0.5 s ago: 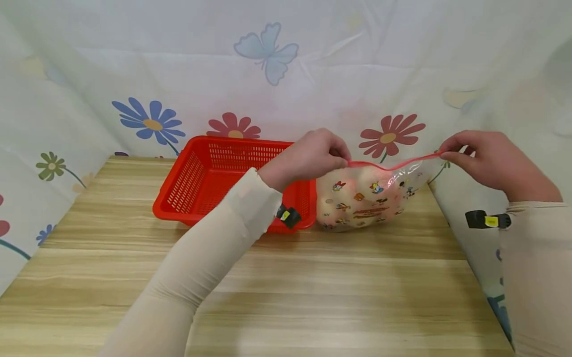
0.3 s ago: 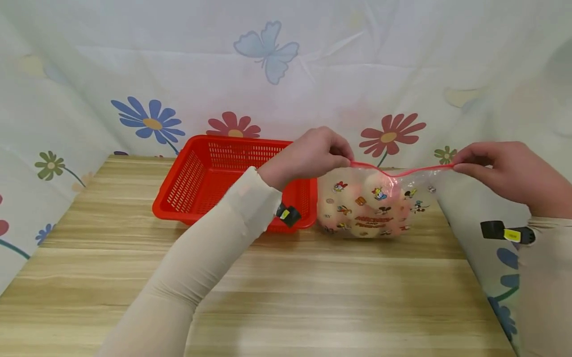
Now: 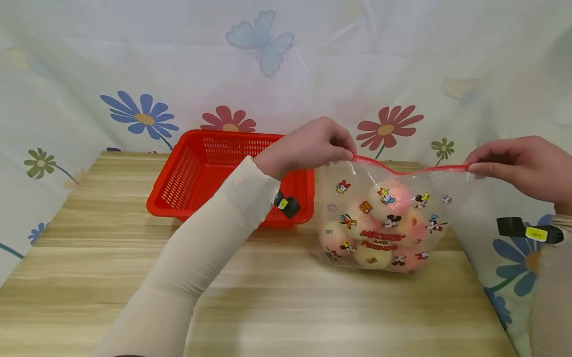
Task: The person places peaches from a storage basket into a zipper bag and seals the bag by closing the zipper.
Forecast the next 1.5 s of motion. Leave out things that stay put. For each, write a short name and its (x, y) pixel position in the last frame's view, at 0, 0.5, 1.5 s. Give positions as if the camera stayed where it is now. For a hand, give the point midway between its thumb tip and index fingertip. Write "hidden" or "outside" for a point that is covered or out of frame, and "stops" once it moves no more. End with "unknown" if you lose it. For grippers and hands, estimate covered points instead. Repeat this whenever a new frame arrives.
cartoon-printed zipper bag of peaches: (383, 218) (374, 206) hidden
left hand: (346, 158) (335, 145) unknown
right hand: (453, 168) (411, 148) unknown

